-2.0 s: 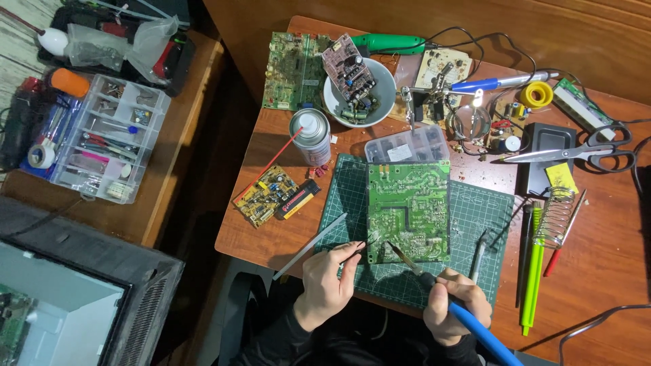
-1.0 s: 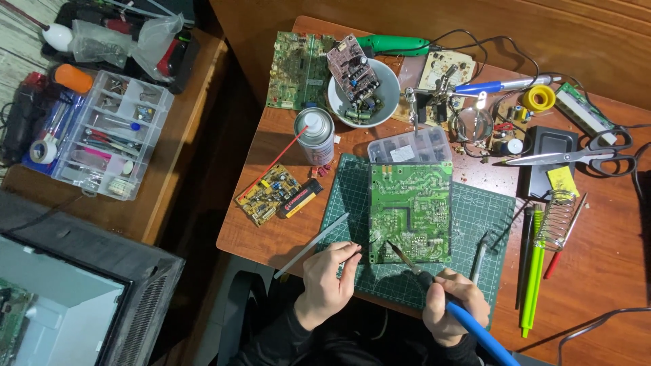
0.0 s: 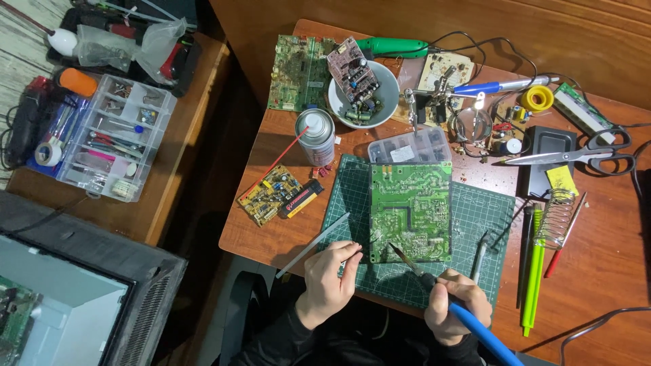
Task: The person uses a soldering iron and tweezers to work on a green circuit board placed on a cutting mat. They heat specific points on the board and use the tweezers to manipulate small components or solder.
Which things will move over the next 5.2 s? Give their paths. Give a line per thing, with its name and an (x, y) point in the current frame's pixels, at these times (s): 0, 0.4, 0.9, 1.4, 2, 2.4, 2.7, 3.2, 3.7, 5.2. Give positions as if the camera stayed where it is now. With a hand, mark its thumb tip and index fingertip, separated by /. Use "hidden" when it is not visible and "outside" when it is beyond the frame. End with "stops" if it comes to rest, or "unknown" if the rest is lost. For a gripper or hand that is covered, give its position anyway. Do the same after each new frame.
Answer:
blue-handled soldering iron: (455, 308) (451, 308) (452, 309) (451, 308) (451, 308) (456, 309) (498, 324) (521, 333) (516, 329) (456, 310)
black tweezers: (357, 252) (358, 252) (357, 252) (360, 254) (357, 255) (357, 256) (385, 279) (416, 281) (425, 280) (362, 252)
left hand: (359, 255)/(356, 247) (360, 255)/(356, 247) (358, 254)/(355, 247) (361, 258)/(357, 249) (360, 259)/(356, 250) (359, 259)/(355, 251) (389, 286)/(389, 274) (413, 283)/(416, 276) (424, 279)/(422, 280) (363, 256)/(363, 248)
right hand: (441, 283)/(442, 290) (438, 283)/(440, 288) (439, 286)/(440, 288) (440, 284)/(441, 288) (439, 284)/(440, 289) (447, 286)/(447, 289) (499, 310)/(502, 307) (513, 313)/(514, 311) (507, 312)/(509, 307) (448, 294)/(449, 288)

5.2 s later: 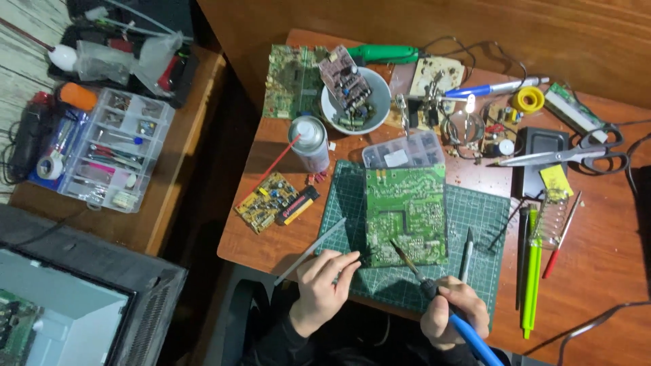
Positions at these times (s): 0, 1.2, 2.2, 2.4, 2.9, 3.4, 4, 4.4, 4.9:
right hand: (445, 300)/(446, 294) (436, 290)/(437, 292) (436, 290)/(437, 292) (436, 290)/(437, 294) (437, 290)/(437, 293) (439, 290)/(440, 294) (437, 291)/(438, 293) (436, 288)/(437, 292) (444, 281)/(442, 290)

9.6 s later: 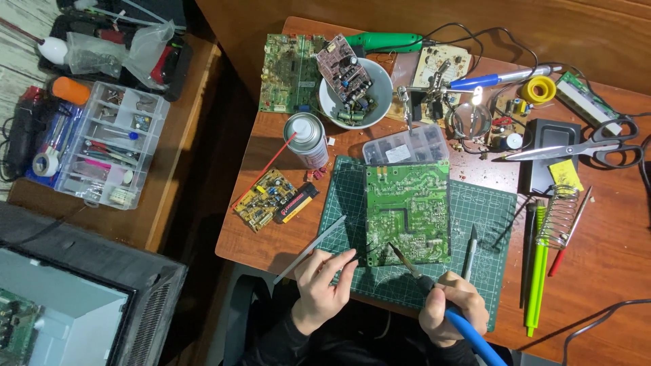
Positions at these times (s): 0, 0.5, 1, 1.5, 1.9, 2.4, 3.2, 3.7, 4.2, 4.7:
blue-handled soldering iron: (451, 313) (448, 314) (453, 315) (449, 315) (445, 314) (480, 323) (510, 334) (505, 329) (463, 316) (456, 316)
black tweezers: (355, 257) (355, 258) (355, 258) (354, 257) (355, 257) (363, 267) (432, 290) (384, 281) (361, 256) (362, 256)
left hand: (355, 261)/(354, 252) (354, 261)/(353, 252) (355, 260)/(353, 252) (354, 261)/(353, 252) (355, 261)/(353, 252) (368, 275)/(366, 266) (432, 288)/(415, 301) (383, 280)/(379, 275) (364, 258)/(360, 253) (365, 258)/(362, 254)
right hand: (440, 291)/(441, 298) (438, 288)/(439, 298) (441, 292)/(442, 299) (437, 291)/(438, 299) (434, 287)/(434, 296) (482, 310)/(484, 305) (503, 317)/(503, 310) (497, 313)/(499, 309) (456, 300)/(457, 297) (447, 297)/(449, 295)

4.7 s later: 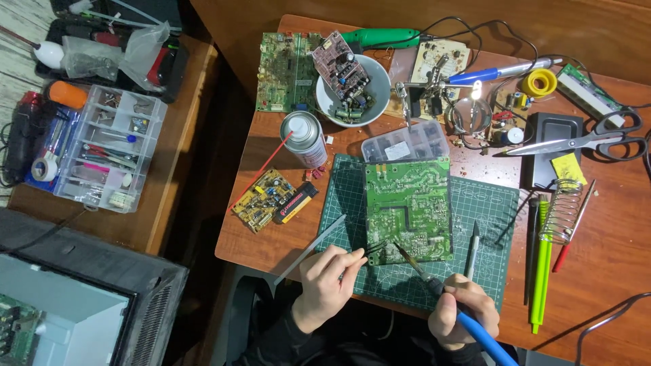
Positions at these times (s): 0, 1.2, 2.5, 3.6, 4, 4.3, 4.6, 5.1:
right hand: (450, 295)/(452, 293) (440, 288)/(442, 289) (438, 290)/(441, 295) (440, 293)/(441, 296) (440, 290)/(441, 294) stops

